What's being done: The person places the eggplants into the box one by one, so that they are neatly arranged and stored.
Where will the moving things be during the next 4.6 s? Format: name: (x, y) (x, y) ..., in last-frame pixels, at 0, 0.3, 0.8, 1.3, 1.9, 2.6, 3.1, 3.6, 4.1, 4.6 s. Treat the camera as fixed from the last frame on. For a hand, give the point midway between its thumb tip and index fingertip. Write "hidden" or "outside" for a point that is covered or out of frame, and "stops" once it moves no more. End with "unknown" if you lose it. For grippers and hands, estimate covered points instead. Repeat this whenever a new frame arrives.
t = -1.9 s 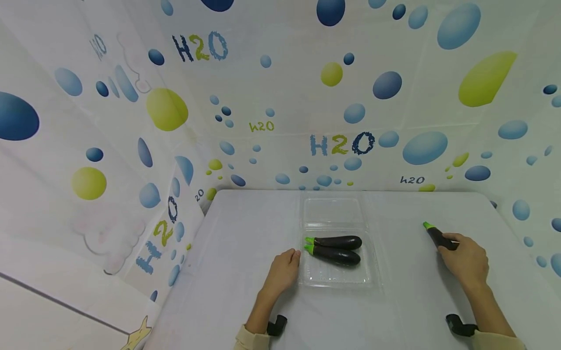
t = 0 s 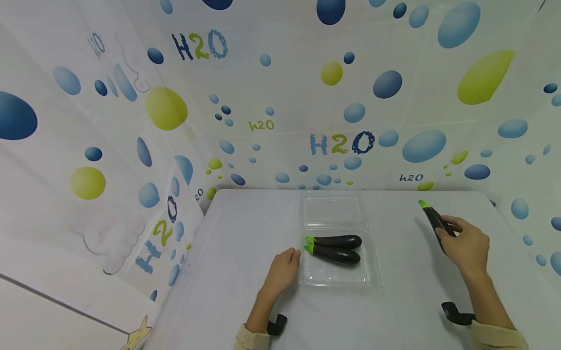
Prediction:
dark purple eggplant with green stem: (438, 224) (436, 221) (432, 218) (423, 212) (406, 203) (394, 205) (387, 206) (376, 211) (365, 216) (357, 221)
right hand: (434, 223) (433, 220) (428, 216) (420, 210) (401, 200) (390, 203) (383, 203) (371, 207) (359, 213) (350, 218)

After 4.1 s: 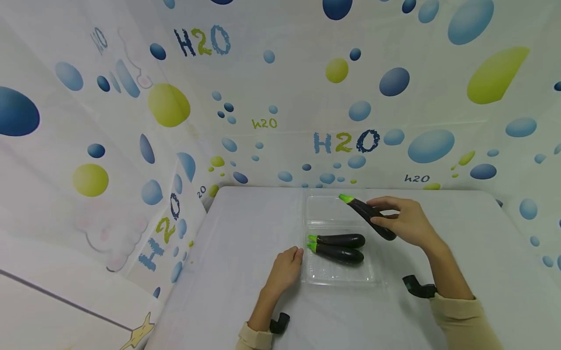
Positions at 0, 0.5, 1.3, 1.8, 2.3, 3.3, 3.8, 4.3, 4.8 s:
dark purple eggplant with green stem: (369, 215) (362, 220) (350, 233) (345, 245) (342, 256) (338, 268) stops
right hand: (364, 212) (355, 217) (341, 230) (335, 242) (330, 252) (325, 264) (327, 266) (324, 263) (328, 251)

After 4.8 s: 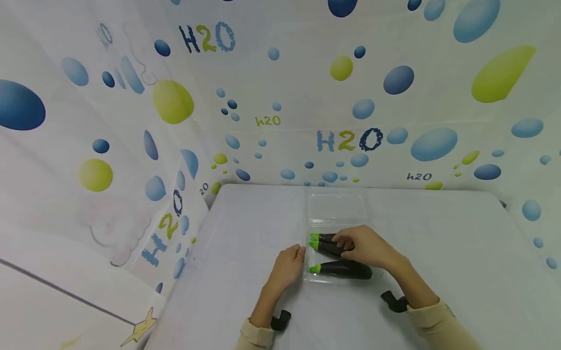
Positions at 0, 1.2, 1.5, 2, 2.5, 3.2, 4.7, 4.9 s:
left hand: (296, 254) (291, 235) (293, 226) (299, 220) (299, 219) (298, 222) (292, 246) (293, 254)
right hand: (331, 249) (368, 218) (368, 218) (368, 222) (369, 220) (371, 225) (380, 248) (381, 254)

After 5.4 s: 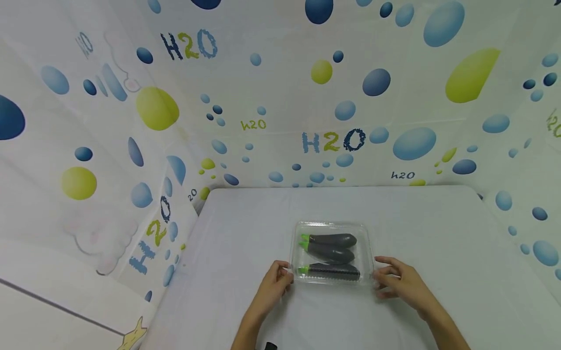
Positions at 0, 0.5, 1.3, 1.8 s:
right hand: (367, 265) (367, 279) stops

